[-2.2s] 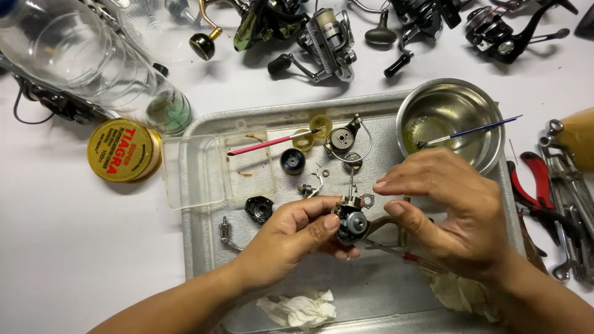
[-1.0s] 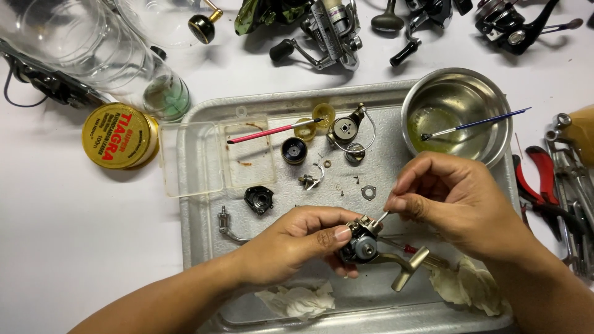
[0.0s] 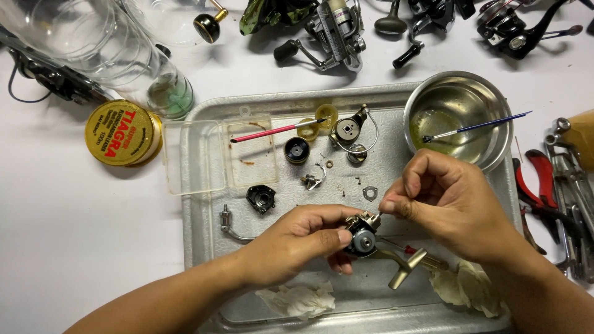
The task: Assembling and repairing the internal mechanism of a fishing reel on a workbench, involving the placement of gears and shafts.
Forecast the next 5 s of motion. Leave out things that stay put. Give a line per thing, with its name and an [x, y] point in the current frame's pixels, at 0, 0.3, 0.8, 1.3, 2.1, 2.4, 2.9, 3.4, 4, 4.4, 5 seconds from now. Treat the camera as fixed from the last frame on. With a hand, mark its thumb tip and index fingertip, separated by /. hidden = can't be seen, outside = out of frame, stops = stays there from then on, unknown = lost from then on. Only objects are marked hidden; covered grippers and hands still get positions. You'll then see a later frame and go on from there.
black and bronze reel body with shaft: [360, 236] [355, 232] [351, 223] [347, 216] [347, 217] [347, 217] [321, 190] [323, 197] [358, 218] [359, 220] [361, 224]
silver drive gear: [364, 241] [356, 238] [352, 232] [349, 226] [345, 231] [349, 241] [355, 260] [345, 245] stops
left hand: [352, 236]/[379, 223] [340, 235]/[373, 218] [340, 228]/[364, 192] [336, 225]/[354, 184] [335, 229]/[357, 194] [334, 227]/[352, 194] [317, 201]/[309, 180] [325, 208]/[307, 190] [346, 229]/[343, 214] [346, 221]/[348, 220] [333, 206]/[334, 209]
right hand: [385, 208]/[414, 199] [381, 208]/[404, 200] [382, 207]/[392, 195] [379, 218]/[403, 196] [348, 236]/[350, 218] [350, 235]/[359, 231] [355, 274]/[362, 265] [350, 254]/[361, 236] [361, 233]/[355, 210] [363, 225]/[354, 207] [363, 239]/[357, 212]

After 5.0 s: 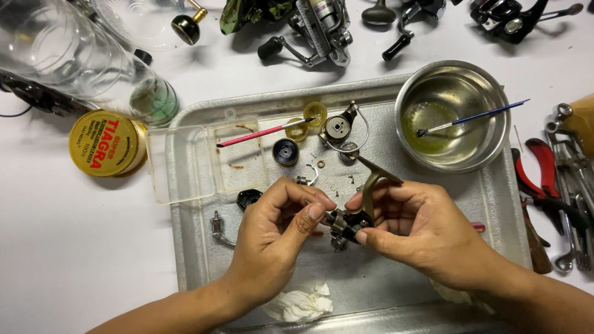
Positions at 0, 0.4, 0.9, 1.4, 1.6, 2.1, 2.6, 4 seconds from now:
left hand: [320, 207]/[323, 209] [317, 206]/[320, 209] [318, 205]/[322, 210] [316, 206]/[320, 207] [318, 208]/[316, 213] [317, 205]/[316, 210] [311, 200]/[311, 206] [320, 212]/[318, 218]
right hand: [355, 238]/[348, 210] [357, 237]/[349, 206] [355, 239]/[345, 208] [357, 241]/[345, 208] [358, 242]/[345, 209] [360, 242]/[347, 207] [365, 226]/[346, 205] [366, 232]/[345, 208]

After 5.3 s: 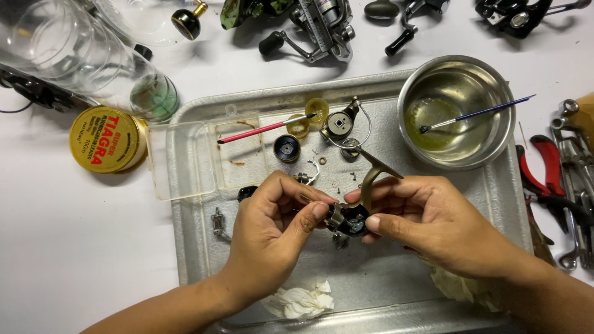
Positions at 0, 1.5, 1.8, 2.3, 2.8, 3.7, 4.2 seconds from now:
black and bronze reel body with shaft: [351, 219] [333, 298] [330, 300] [330, 288] [331, 264] [328, 218] [324, 195]
left hand: [323, 206]/[322, 203] [328, 313]/[318, 286] [326, 313]/[317, 291] [321, 306]/[309, 287] [324, 285]/[321, 255] [321, 246]/[308, 206] [323, 209]/[318, 172]
right hand: [365, 224]/[346, 200] [343, 316]/[355, 282] [334, 318]/[348, 284] [337, 302]/[351, 272] [335, 281]/[353, 249] [331, 250]/[351, 214] [326, 222]/[343, 188]

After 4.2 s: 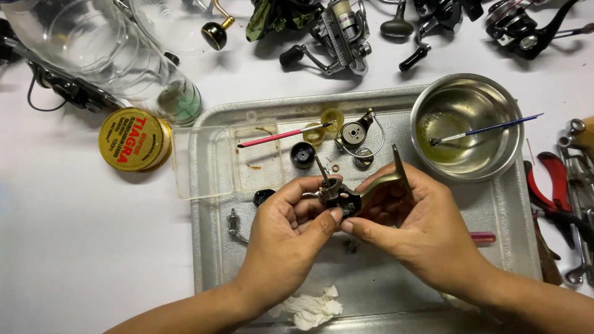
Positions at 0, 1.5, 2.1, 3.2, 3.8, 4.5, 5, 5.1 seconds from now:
black and bronze reel body with shaft: [343, 200] [238, 120] [246, 126] [253, 131] [252, 130] [262, 135] [327, 213] [334, 227]
brass pinion gear with bearing: [317, 185] [317, 185] [317, 185] [317, 185] [316, 183] [322, 190] [437, 195] [433, 197]
left hand: [341, 214]/[336, 179] [231, 132]/[210, 113] [239, 137]/[220, 123] [247, 142]/[229, 125] [248, 141]/[229, 125] [258, 146]/[241, 128] [315, 217]/[317, 195] [322, 229]/[327, 208]
right hand: [344, 226]/[361, 194] [418, 117]/[421, 101] [349, 191]/[348, 186] [330, 185]/[340, 185] [319, 195]/[318, 179] [321, 195]/[323, 189] [440, 203]/[427, 187] [439, 206]/[423, 190]

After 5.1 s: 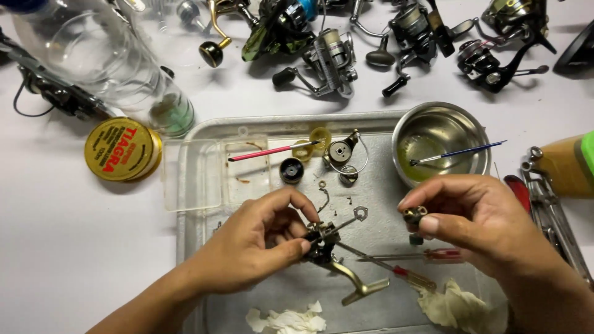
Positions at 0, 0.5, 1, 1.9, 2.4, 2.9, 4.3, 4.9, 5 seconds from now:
brass pinion gear with bearing: [414, 217] [383, 223] [379, 224] [379, 228] [382, 227] [405, 223] [401, 236] [392, 240] [390, 239]
left hand: [309, 246]/[314, 226] [312, 238]/[324, 226] [314, 241]/[326, 226] [313, 240]/[326, 227] [312, 239]/[325, 226] [313, 236]/[324, 222] [315, 242]/[328, 229] stops
right hand: [419, 226]/[405, 210] [391, 234]/[378, 213] [389, 236]/[385, 214] [386, 238]/[384, 217] [388, 237]/[389, 218] [417, 232]/[418, 213] [407, 239]/[408, 222] [395, 238]/[395, 229] [393, 238]/[393, 229]

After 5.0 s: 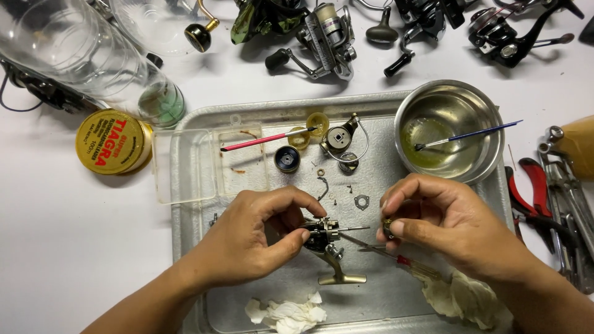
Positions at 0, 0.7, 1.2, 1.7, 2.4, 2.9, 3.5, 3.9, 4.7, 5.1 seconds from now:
black and bronze reel body with shaft: [318, 237] [322, 235] [324, 238] [322, 235] [320, 236] [315, 232] [315, 235] [321, 233] [328, 242] [334, 240]
brass pinion gear with bearing: [388, 227] [374, 228] [376, 233] [374, 227] [376, 223] [379, 219] [379, 220] [375, 225] [356, 238] [359, 238]
left hand: [309, 232]/[324, 220] [304, 235]/[327, 222] [308, 235]/[327, 222] [307, 235]/[324, 221] [307, 235]/[323, 219] [303, 232]/[319, 216] [305, 233]/[320, 216] [307, 235]/[326, 219] [314, 245]/[332, 228] [312, 241]/[334, 224]
right hand: [391, 226]/[391, 216] [381, 231]/[375, 219] [381, 229]/[374, 224] [383, 233]/[377, 221] [387, 225]/[389, 213] [391, 223]/[393, 208] [390, 222]/[395, 211] [384, 232]/[389, 221] [372, 245]/[368, 237] [374, 247]/[373, 237]

